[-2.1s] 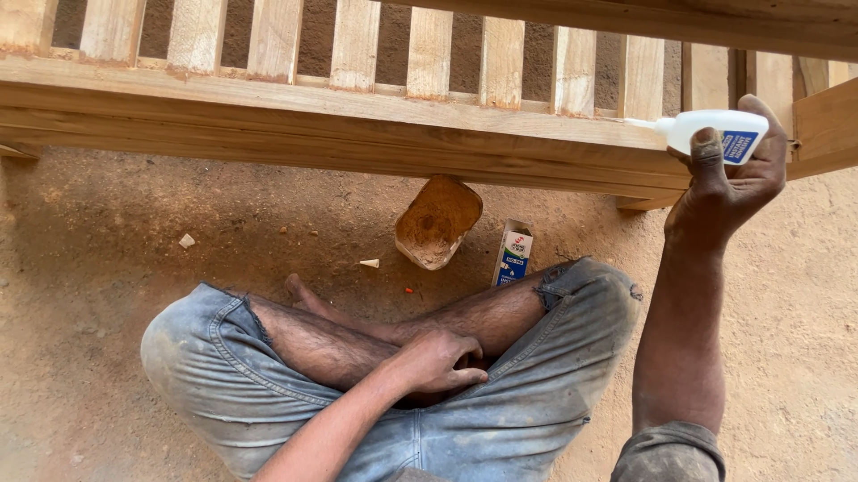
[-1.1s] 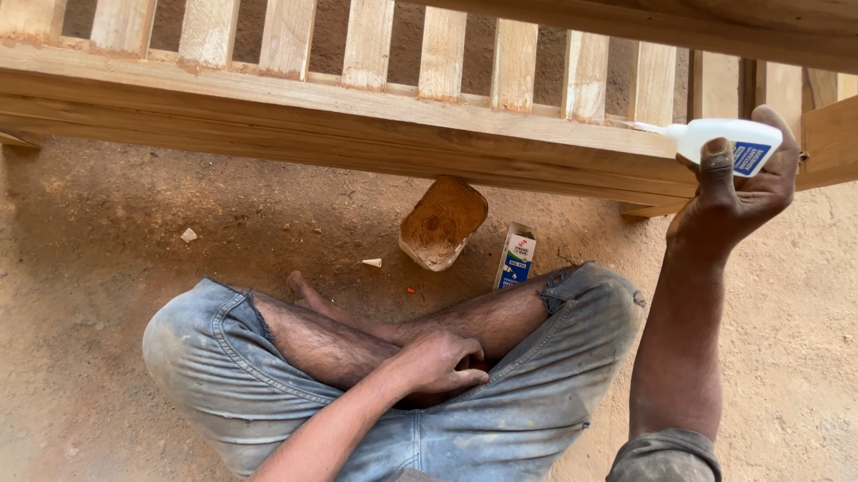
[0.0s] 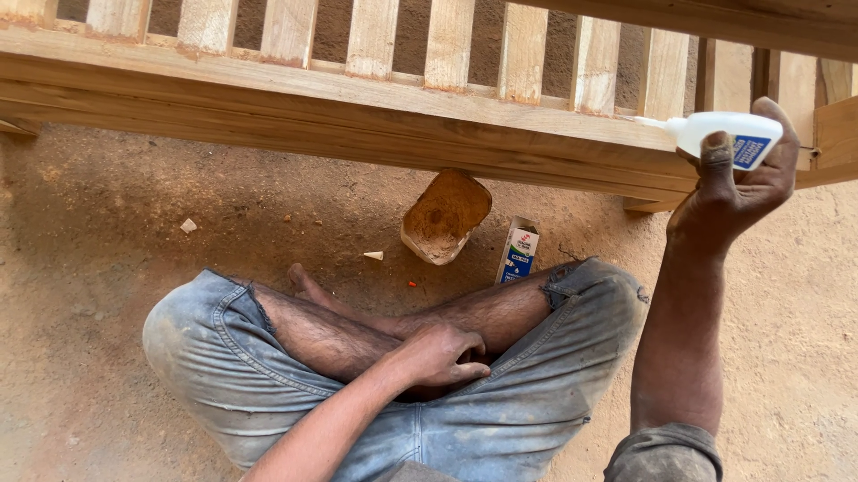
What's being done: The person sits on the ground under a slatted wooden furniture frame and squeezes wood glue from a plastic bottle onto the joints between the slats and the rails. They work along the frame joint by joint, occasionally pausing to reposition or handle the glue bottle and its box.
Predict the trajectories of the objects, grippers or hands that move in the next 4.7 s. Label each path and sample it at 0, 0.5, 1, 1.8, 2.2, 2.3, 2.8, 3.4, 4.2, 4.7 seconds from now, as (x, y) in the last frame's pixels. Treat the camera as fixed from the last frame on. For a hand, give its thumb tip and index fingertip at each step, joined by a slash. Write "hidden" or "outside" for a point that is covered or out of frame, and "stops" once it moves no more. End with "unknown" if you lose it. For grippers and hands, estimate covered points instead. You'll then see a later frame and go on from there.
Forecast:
white plastic glue bottle: (728, 138) (715, 137) (734, 148) (668, 297) hidden hidden hidden (648, 237) (600, 341) hidden
left hand: (487, 374)/(477, 354) (485, 375)/(476, 355) (482, 377)/(473, 358) (463, 379)/(449, 375) (467, 376)/(454, 368) (466, 379)/(454, 370) (468, 372)/(458, 359) (480, 354)/(464, 350) (473, 379)/(475, 372) (328, 423)/(285, 414)
right hand: (719, 127)/(764, 102) (703, 127)/(744, 106) (725, 147)/(765, 125) (689, 281)/(651, 244) (681, 287)/(642, 249) (678, 289)/(639, 255) (668, 288)/(633, 270) (687, 214)/(656, 205) (251, 382)/(212, 351) (306, 373)/(279, 331)

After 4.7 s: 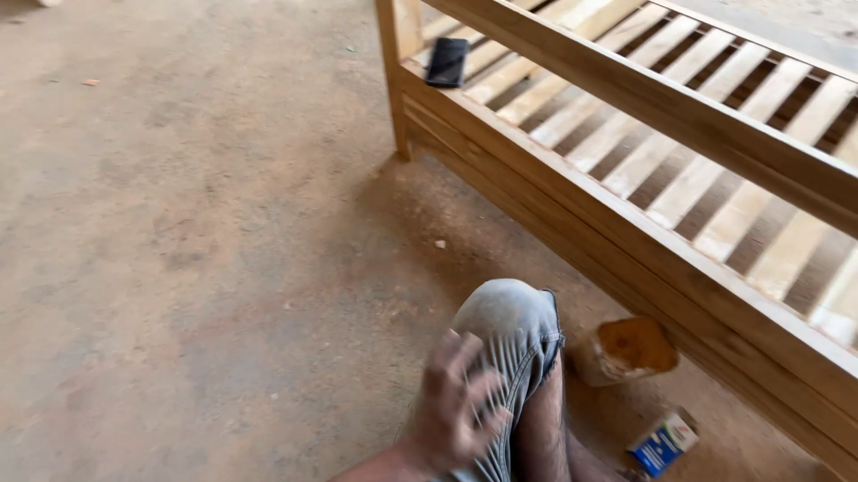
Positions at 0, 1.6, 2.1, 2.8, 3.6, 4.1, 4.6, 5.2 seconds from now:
white plastic glue bottle: hidden (589, 439) (596, 441) (606, 444) (579, 456) stops
left hand: (502, 410)/(489, 375) (597, 458)/(590, 429) unknown
right hand: (506, 368)/(499, 333) (648, 379)/(664, 379) (643, 348)/(657, 343) (646, 369)/(648, 357) outside (814, 417)/outside (804, 406)/outside (846, 453)/outside

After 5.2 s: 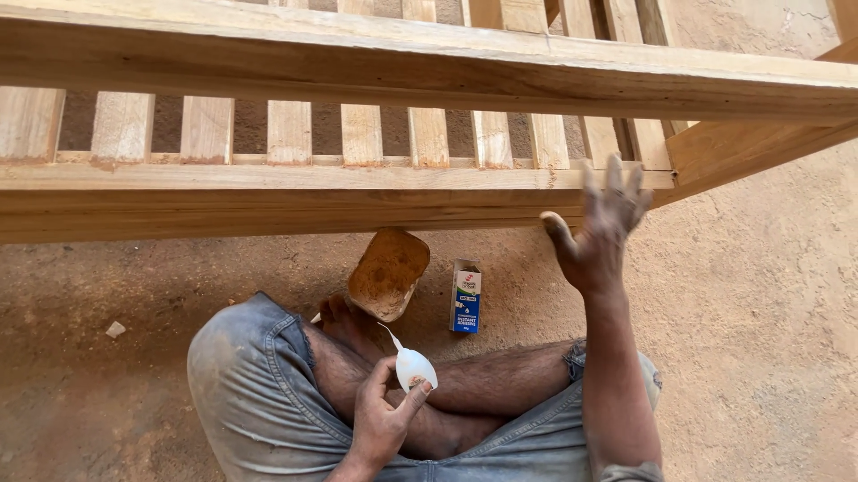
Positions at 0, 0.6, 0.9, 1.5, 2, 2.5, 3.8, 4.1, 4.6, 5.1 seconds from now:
right hand: (549, 219)/(582, 165) (533, 206)/(565, 157) (525, 204)/(557, 152) (529, 216)/(577, 168) (536, 216)/(555, 152) (533, 229)/(540, 159) (527, 189)/(581, 137) (524, 222)/(566, 155) (528, 207)/(556, 153) (505, 206)/(541, 149)

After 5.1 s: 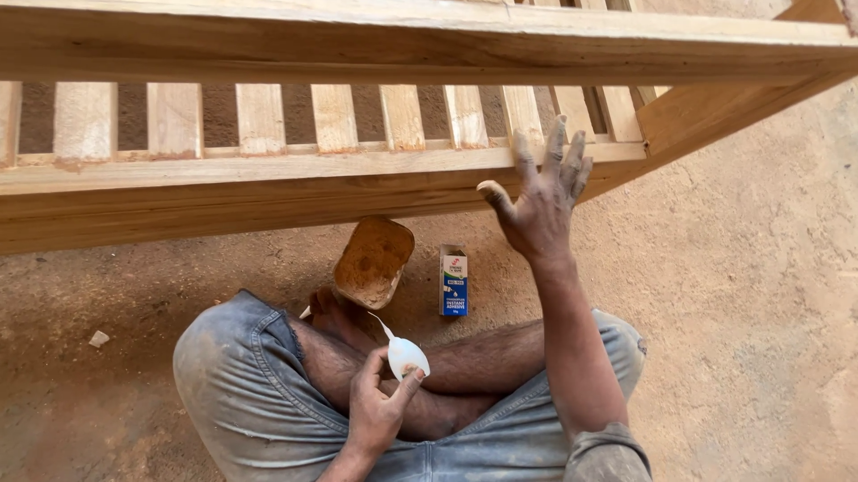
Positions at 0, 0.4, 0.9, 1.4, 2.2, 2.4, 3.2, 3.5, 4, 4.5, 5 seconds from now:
white plastic glue bottle: (408, 359) (406, 358) (403, 357) (403, 356) (457, 294) (541, 256) (615, 153) (618, 153) stops
left hand: (420, 371)/(408, 356) (419, 371)/(406, 356) (415, 369)/(402, 354) (417, 367)/(403, 350) (469, 309)/(453, 279) (479, 325)/(467, 292) (502, 422)/(488, 403) stops
right hand: (483, 185)/(516, 126) (502, 173)/(544, 120) (496, 173)/(522, 107) (464, 290)/(467, 281) (463, 308)/(458, 281) (540, 268)/(551, 246) (608, 158)/(624, 143) (608, 162)/(627, 140) stops

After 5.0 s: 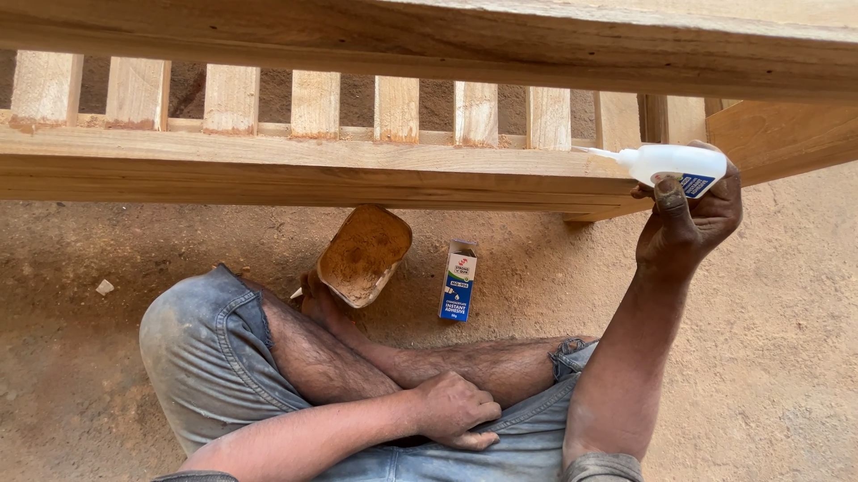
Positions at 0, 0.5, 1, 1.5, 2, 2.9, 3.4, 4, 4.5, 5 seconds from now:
right hand: (662, 178)/(695, 152) (660, 176)/(694, 151) (657, 177)/(691, 152) (661, 177)/(693, 152) (663, 179)/(694, 153) (669, 179)/(698, 153) (667, 179)/(698, 154) (671, 182)/(700, 157) (677, 183)/(705, 159) (680, 183)/(707, 160)

